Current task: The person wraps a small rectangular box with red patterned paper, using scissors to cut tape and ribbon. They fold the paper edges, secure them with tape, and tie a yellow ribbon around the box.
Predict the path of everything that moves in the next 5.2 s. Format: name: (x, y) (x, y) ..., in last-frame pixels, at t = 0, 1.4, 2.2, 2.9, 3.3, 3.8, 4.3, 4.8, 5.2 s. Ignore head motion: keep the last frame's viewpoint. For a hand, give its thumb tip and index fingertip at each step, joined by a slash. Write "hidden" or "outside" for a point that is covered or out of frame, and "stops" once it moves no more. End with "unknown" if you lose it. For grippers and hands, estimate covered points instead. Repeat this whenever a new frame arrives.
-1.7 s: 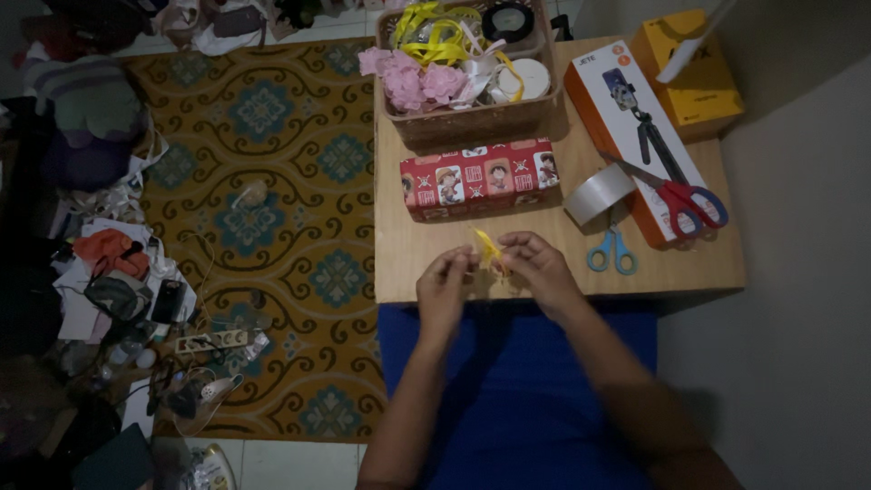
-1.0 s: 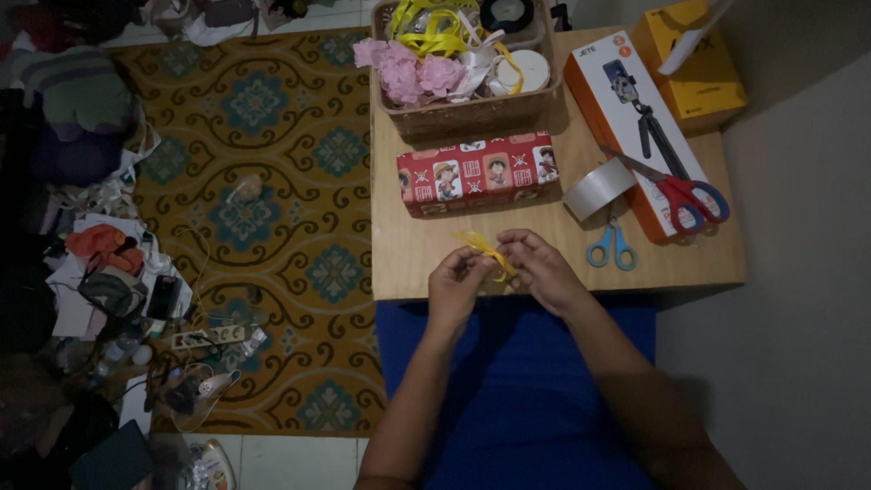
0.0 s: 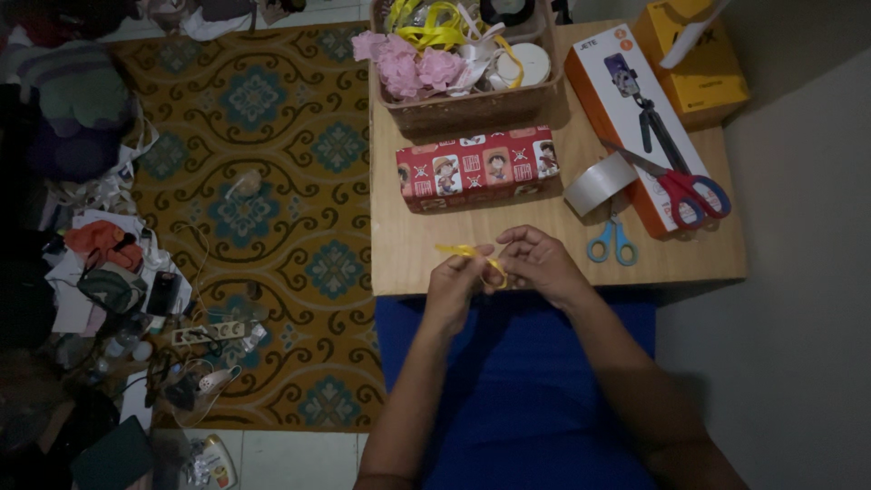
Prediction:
short knotted golden-yellow ribbon: (476, 257) (476, 258) (470, 256) (472, 255) (538, 197) (548, 52) (540, 45) (510, 51) (510, 51)
golden-yellow ribbon strip: (514, 64) (514, 64) (514, 64) (514, 64) (514, 64) (516, 52) (439, 68) (411, 110) (444, 132)
left hand: (479, 258)/(489, 250) (474, 254)/(482, 248) (464, 252)/(479, 259) (479, 254)/(484, 248) (455, 196)/(458, 187) (536, 84)/(516, 88) (416, 110)/(425, 119) (378, 179)/(389, 186) (374, 208)/(386, 219)
right hand: (504, 260)/(499, 241) (507, 254)/(510, 244) (501, 250)/(504, 248) (492, 263)/(497, 258) (545, 180)/(548, 178) (561, 48)/(568, 50) (548, 42)/(558, 46) (480, 88)/(481, 55) (500, 85)/(490, 74)

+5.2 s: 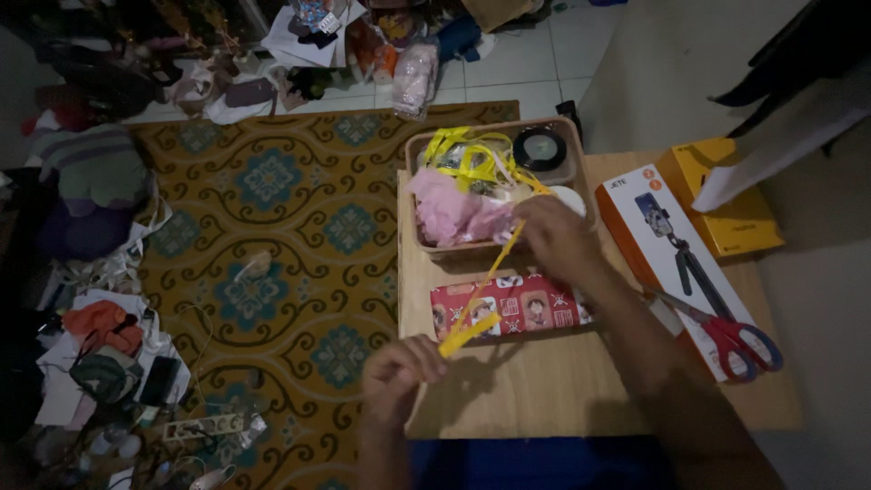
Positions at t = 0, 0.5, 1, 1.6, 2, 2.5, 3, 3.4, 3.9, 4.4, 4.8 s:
golden-yellow ribbon strip: (479, 293) (470, 287) (484, 286) (483, 311) (478, 314) (464, 315) (541, 174) (532, 201) (515, 173) (552, 215) (552, 215)
long bright yellow ribbon: (465, 159) (465, 159) (465, 159) (465, 159) (465, 159) (465, 159) (465, 159) (461, 162) (454, 153) (484, 209) (528, 220)
left hand: (409, 374)/(418, 378) (355, 343)/(365, 345) (388, 330)/(397, 337) (420, 331)/(427, 335) (424, 332)/(431, 338) (417, 329)/(423, 340) (450, 174)/(457, 149) (463, 193)/(457, 191) (426, 181)/(428, 182) (517, 285)/(516, 271) (480, 243)/(457, 211)
right hand: (527, 224)/(516, 214) (575, 197)/(566, 191) (618, 229)/(600, 235) (550, 291)/(538, 274) (504, 311)/(498, 293) (517, 296)/(523, 291) (589, 134)/(586, 128) (517, 201)/(512, 170) (510, 206)/(510, 181) (499, 241)/(479, 196) (517, 207)/(510, 204)

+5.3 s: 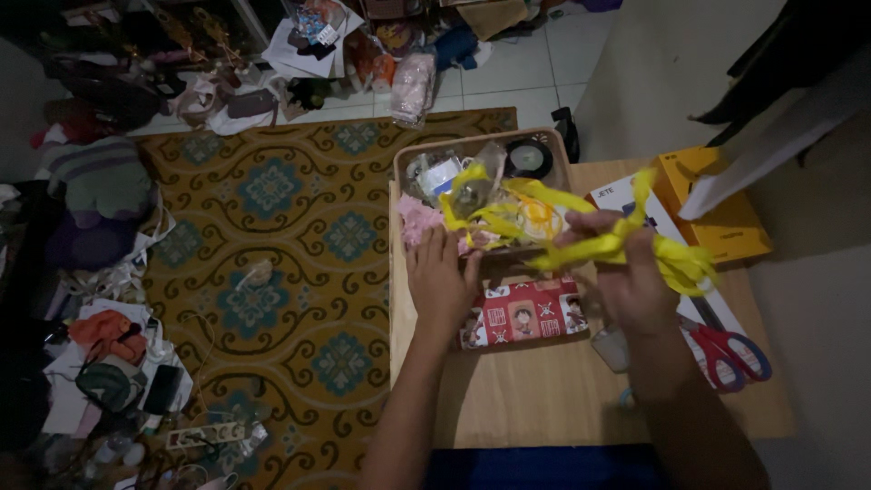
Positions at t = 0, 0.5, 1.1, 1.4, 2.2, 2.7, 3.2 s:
long bright yellow ribbon: (626, 248) (511, 335) (445, 383) (444, 422) (492, 406) (496, 377) (488, 362)
left hand: (477, 254)/(452, 233) (471, 275)/(466, 247) (423, 365)/(447, 359) (415, 404)/(452, 401) (460, 317)/(481, 304) (483, 326)/(465, 292) (494, 308)/(485, 298)
right hand: (646, 226)/(587, 223) (512, 354)/(495, 377) (521, 352)/(535, 325) (490, 387)/(470, 367) outside (547, 390)/(545, 393) (491, 287)/(484, 276)

